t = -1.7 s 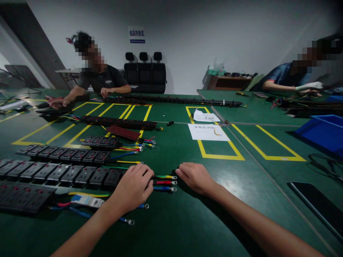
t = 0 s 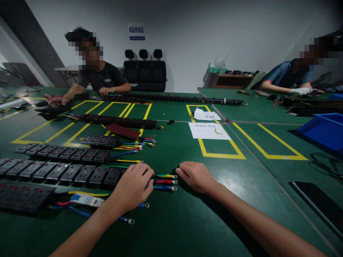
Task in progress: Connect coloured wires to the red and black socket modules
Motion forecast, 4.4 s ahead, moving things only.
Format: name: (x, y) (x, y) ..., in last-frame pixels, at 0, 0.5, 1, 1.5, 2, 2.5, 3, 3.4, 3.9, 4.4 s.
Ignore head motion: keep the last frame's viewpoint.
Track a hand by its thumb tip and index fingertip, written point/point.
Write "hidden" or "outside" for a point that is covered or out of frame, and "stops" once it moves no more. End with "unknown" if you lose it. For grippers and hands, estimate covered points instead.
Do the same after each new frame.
left hand: (151, 179)/(153, 178) (151, 180)/(153, 178) (151, 180)/(153, 178) (151, 179)/(153, 178) (151, 180)/(153, 178) (152, 180)/(156, 176) (152, 183)/(158, 183) (152, 183)/(159, 180) stops
right hand: (177, 169)/(183, 176) (176, 170)/(182, 176) (177, 170)/(183, 176) (176, 170)/(182, 176) (177, 170)/(182, 176) (176, 170)/(182, 176) (176, 170)/(182, 176) (176, 170)/(182, 176) (179, 173)/(180, 176) (180, 181)/(179, 182)

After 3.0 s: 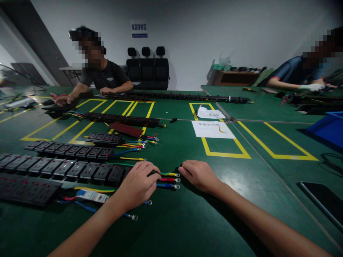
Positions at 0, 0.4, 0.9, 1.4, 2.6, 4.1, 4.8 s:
long black socket strip with coloured wires: (64, 169) (64, 169) (65, 169) (65, 169) (66, 167) (48, 167) (37, 168)
left hand: (155, 181)/(161, 181) (155, 180)/(162, 177) (154, 181)/(164, 176) (154, 181)/(164, 176) (154, 179)/(164, 175) (152, 180)/(164, 175) (143, 175)/(156, 169)
right hand: (179, 168)/(185, 174) (179, 168)/(185, 174) (182, 171)/(182, 174) (182, 180)/(182, 180) (180, 188)/(177, 186) (179, 187)/(177, 182) (179, 186)/(175, 180)

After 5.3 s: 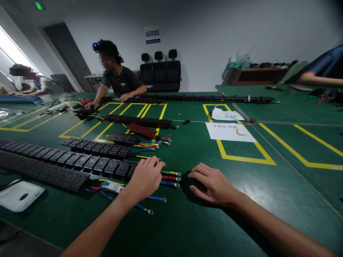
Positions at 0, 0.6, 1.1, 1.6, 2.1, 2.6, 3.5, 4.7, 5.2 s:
long black socket strip with coloured wires: (66, 158) (46, 160) (40, 159) (35, 157) stops
red socket module with coloured wires: (141, 131) (141, 131) (141, 131) (141, 131) (141, 131) (146, 131) (166, 142) (173, 155) (171, 154)
left hand: (158, 171)/(164, 167) (148, 165)/(157, 162) (132, 161)/(137, 162) (126, 160)/(130, 160) (156, 144)/(160, 139) (164, 140)/(170, 136) (188, 153)/(187, 142) (189, 164)/(187, 148) (192, 163)/(187, 148)
right hand: (192, 187)/(188, 180) (191, 185)/(189, 180) (190, 184)/(188, 179) (190, 183)/(189, 180) (189, 181)/(189, 180) (189, 181)/(189, 179) (201, 157)/(202, 156) (220, 147)/(219, 153) (215, 156)/(215, 161)

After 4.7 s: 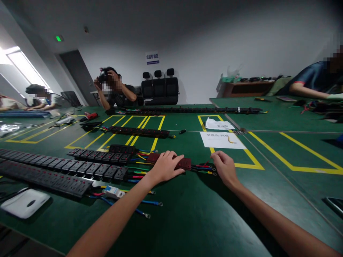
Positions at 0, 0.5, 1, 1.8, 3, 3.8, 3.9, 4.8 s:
right hand: (212, 154)/(212, 159) (208, 163)/(210, 168) (213, 159)/(218, 172) (207, 165)/(212, 169) (204, 162)/(212, 169) (208, 162)/(211, 170) stops

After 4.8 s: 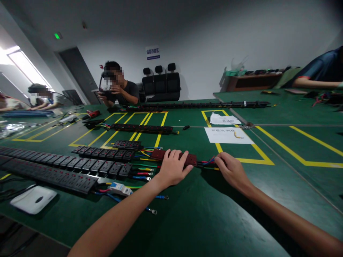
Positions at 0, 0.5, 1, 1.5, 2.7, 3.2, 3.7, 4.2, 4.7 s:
right hand: (214, 157)/(217, 165) (213, 158)/(215, 165) (213, 157)/(215, 164) (217, 158)/(220, 165) (212, 164)/(212, 163) (216, 161)/(211, 158) (215, 160)/(209, 157) (215, 160)/(210, 159) (212, 159)/(222, 169)

